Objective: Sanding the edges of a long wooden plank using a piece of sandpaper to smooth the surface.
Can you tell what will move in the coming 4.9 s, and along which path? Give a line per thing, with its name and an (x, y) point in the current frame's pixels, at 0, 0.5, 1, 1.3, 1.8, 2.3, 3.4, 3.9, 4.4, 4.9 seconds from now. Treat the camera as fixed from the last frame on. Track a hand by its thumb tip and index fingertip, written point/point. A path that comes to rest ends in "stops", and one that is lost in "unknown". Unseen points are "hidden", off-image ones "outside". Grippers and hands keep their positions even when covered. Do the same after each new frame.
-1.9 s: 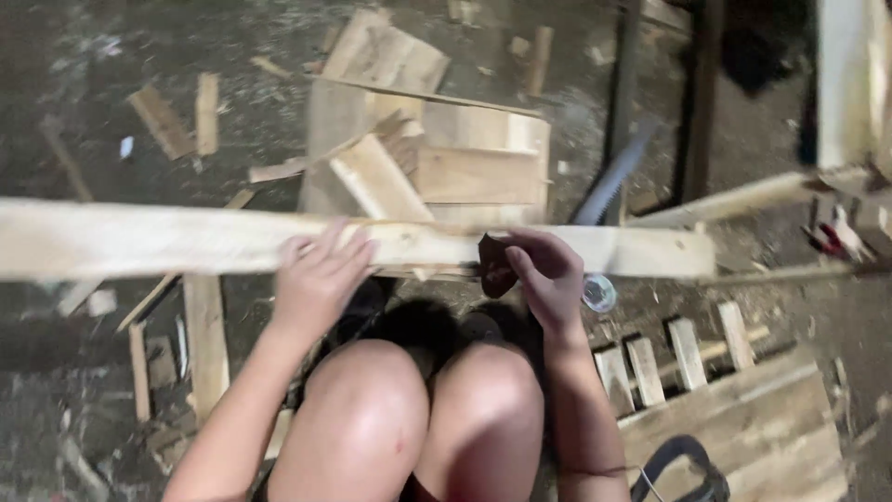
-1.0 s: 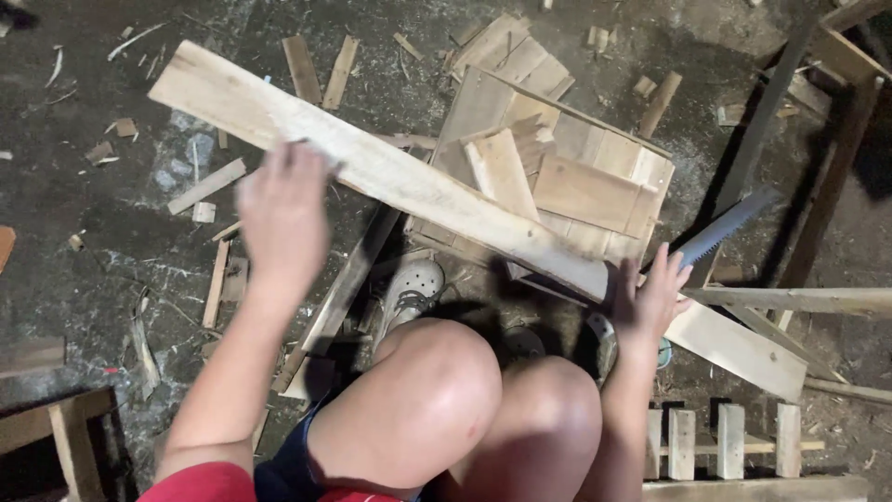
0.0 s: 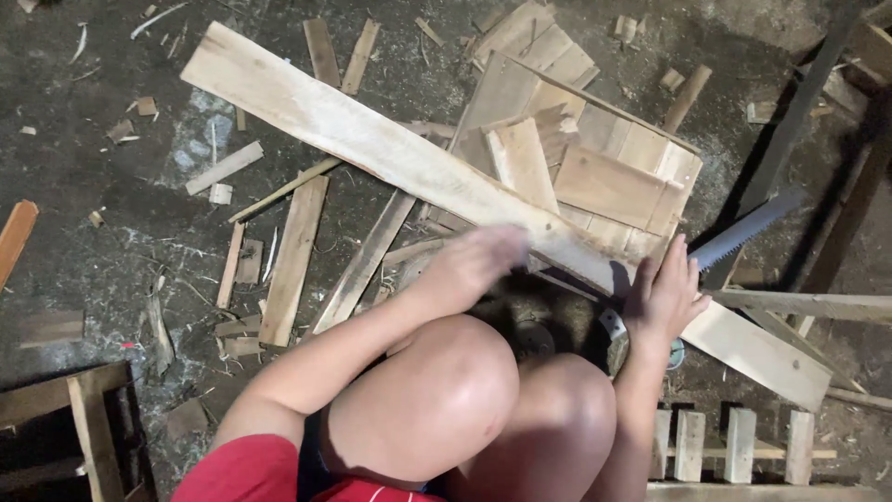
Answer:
long pale wooden plank: (507, 213) (504, 207) (515, 200) (519, 198) (551, 214) (551, 211) (552, 208) (550, 207) (545, 207) (537, 213)
piece of sandpaper: (513, 245) (478, 211) (347, 103) (517, 207) (335, 65) (330, 53) (349, 18) outside (334, 0) (424, 103)
left hand: (498, 251)/(507, 231) (482, 226)/(491, 208) (366, 126)/(369, 105) (507, 222)/(519, 200) (348, 91)/(349, 63) (335, 76)/(352, 66) (351, 17)/(354, 19) (332, 10)/outside (344, 16)/(343, 20) (423, 105)/(430, 96)
right hand: (650, 260)/(680, 235) (641, 253)/(673, 237) (647, 254)/(678, 239) (650, 252)/(680, 241) (651, 255)/(685, 246) stops

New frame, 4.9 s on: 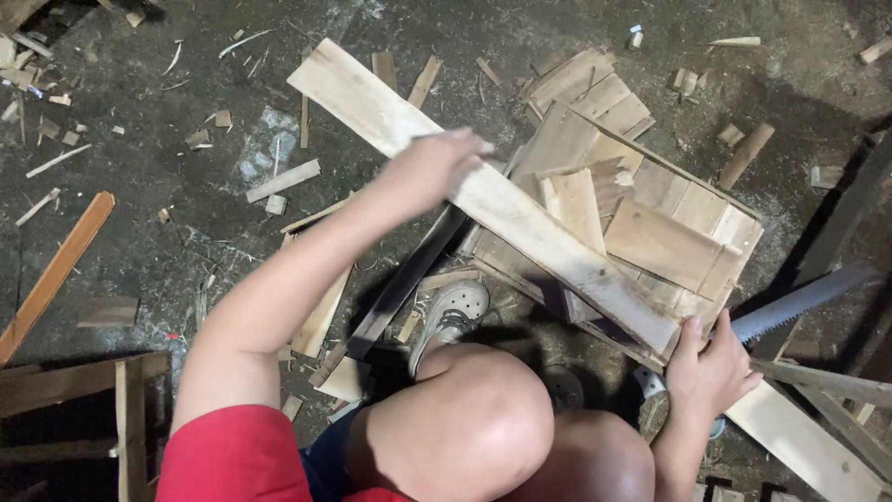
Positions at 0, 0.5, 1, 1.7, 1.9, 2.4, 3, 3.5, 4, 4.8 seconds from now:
long pale wooden plank: (569, 258) (564, 264) (566, 264) (568, 255) (568, 259) (572, 260) (575, 257) (564, 259) (566, 251) (588, 255)
piece of sandpaper: (471, 149) (498, 196) (380, 114) (349, 83) (449, 155) (453, 166) (557, 247) (341, 95) (539, 247) (530, 241)
left hand: (471, 153)/(477, 142) (492, 208)/(503, 199) (382, 132)/(400, 120) (347, 100)/(354, 80) (440, 174)/(452, 160) (451, 174)/(467, 169) (554, 263)/(561, 253) (346, 121)/(344, 107) (538, 266)/(548, 246) (527, 255)/(533, 244)

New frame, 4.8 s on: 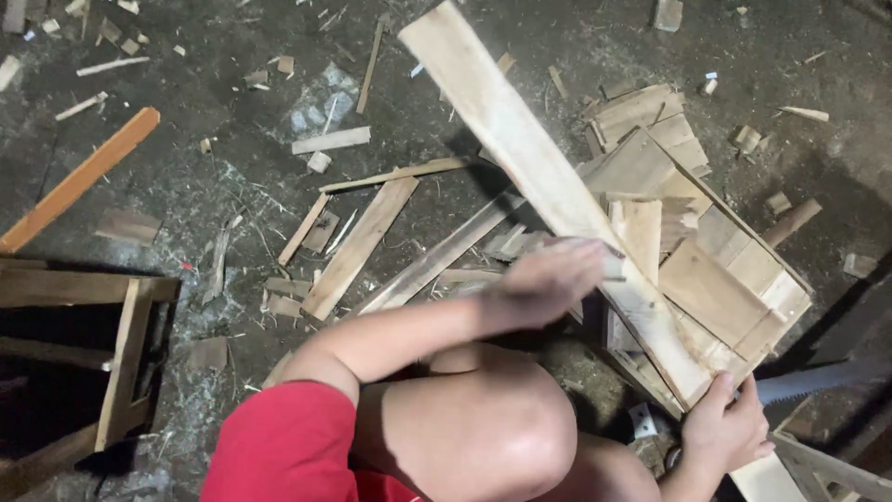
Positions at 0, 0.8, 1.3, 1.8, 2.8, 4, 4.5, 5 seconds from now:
long pale wooden plank: (623, 286) (620, 283) (621, 280) (620, 275) (642, 272) (647, 275) (633, 279) (634, 283)
piece of sandpaper: (599, 261) (592, 207) (454, 20) (609, 221) (641, 324) (655, 263) (462, 42) (529, 189)
left hand: (595, 274)/(600, 264) (584, 212)/(595, 215) (465, 40)/(477, 26) (605, 240)/(619, 235) (623, 303)/(616, 315) (647, 288)/(648, 280) (470, 54)/(471, 63) (539, 199)/(544, 206)
right hand: (724, 377)/(742, 373) (722, 374)/(738, 375) (721, 372)/(735, 370) (718, 367)/(731, 367) (744, 375)/(751, 376) (753, 380)/(760, 382) (734, 373)/(739, 376) (732, 378)/(763, 379)

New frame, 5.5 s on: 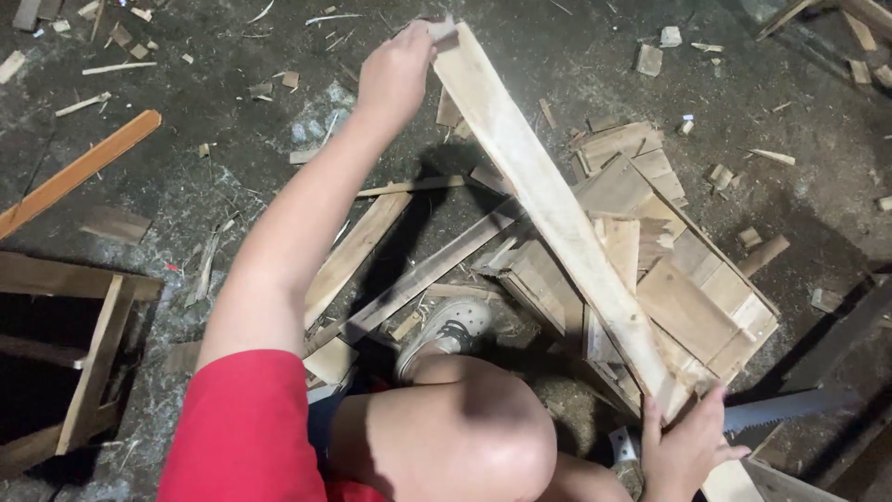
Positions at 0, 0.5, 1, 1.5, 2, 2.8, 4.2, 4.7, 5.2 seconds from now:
piece of sandpaper: (438, 32) (403, 62) (429, 83) (494, 48) (569, 212) (561, 204) (540, 102) (560, 143) (547, 157)
left hand: (427, 50)/(430, 37) (399, 77)/(399, 65) (422, 86)/(429, 80) (491, 76)/(507, 48) (563, 219)/(584, 220) (562, 210)/(572, 217) (533, 126)/(540, 121) (561, 160)/(573, 156) (557, 172)/(572, 169)
right hand: (648, 394)/(727, 386) (668, 384)/(675, 362) (691, 376)/(694, 357) (677, 368)/(695, 351) (669, 373)/(698, 353) (664, 371)/(702, 351) (658, 367)/(701, 350) (662, 370)/(708, 353) (663, 371)/(709, 355)

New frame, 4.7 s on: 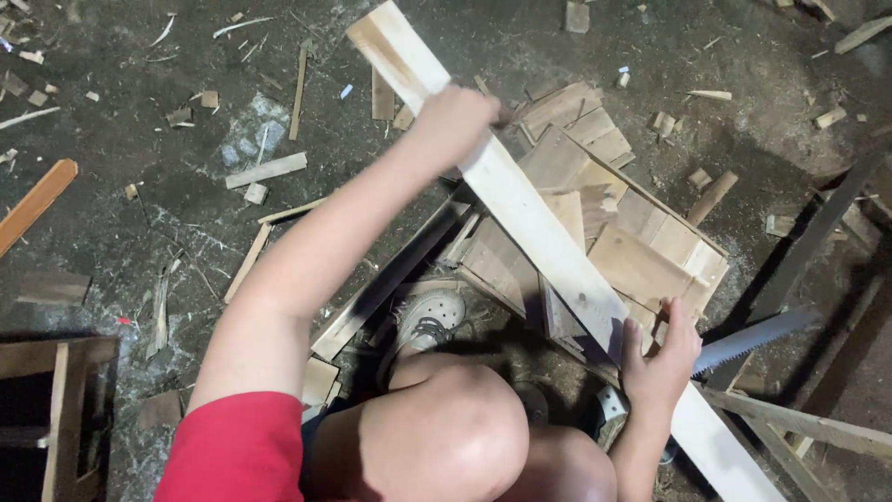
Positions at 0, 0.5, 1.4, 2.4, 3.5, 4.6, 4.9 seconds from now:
long pale wooden plank: (571, 272) (565, 279) (570, 281) (559, 263) (526, 276) (519, 274) (527, 280)
piece of sandpaper: (491, 112) (478, 129) (522, 255) (599, 327) (723, 389) (744, 398) (662, 348)
left hand: (494, 129)/(507, 123) (490, 142)/(507, 136) (499, 250)/(524, 247) (580, 328)/(589, 322) (470, 272)/(488, 213) (460, 272)/(484, 213) (466, 298)/(489, 217)
right hand: (630, 324)/(672, 300) (631, 325)/(673, 301) (644, 328)/(678, 304) (572, 365)/(608, 315) (694, 401)/(704, 405) (721, 399)/(724, 393) (668, 392)/(665, 346)

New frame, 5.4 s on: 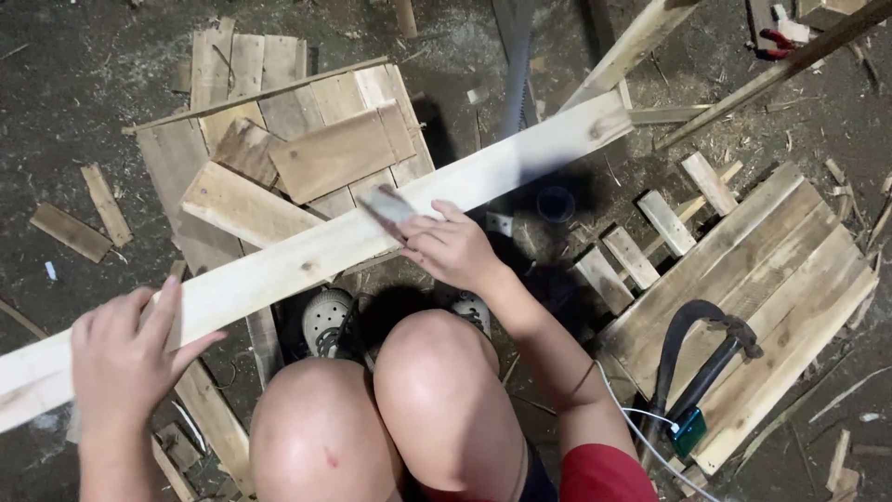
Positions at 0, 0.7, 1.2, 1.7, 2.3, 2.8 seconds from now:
long pale wooden plank: (279, 271) (250, 300) (249, 306) (247, 303) (249, 300) (255, 289)
piece of sandpaper: (387, 211) (497, 175) (486, 180) (480, 183) (463, 181) (441, 176)
left hand: (221, 336)/(169, 279) (147, 390)/(90, 354) (133, 408)/(82, 363) (118, 404)/(73, 364) (109, 404)/(84, 371) (88, 407)/(96, 391)
right hand: (409, 241)/(408, 229) (494, 167)/(493, 164) (478, 189)/(475, 182) (469, 189)/(469, 181) (451, 185)/(450, 180) (427, 189)/(422, 178)

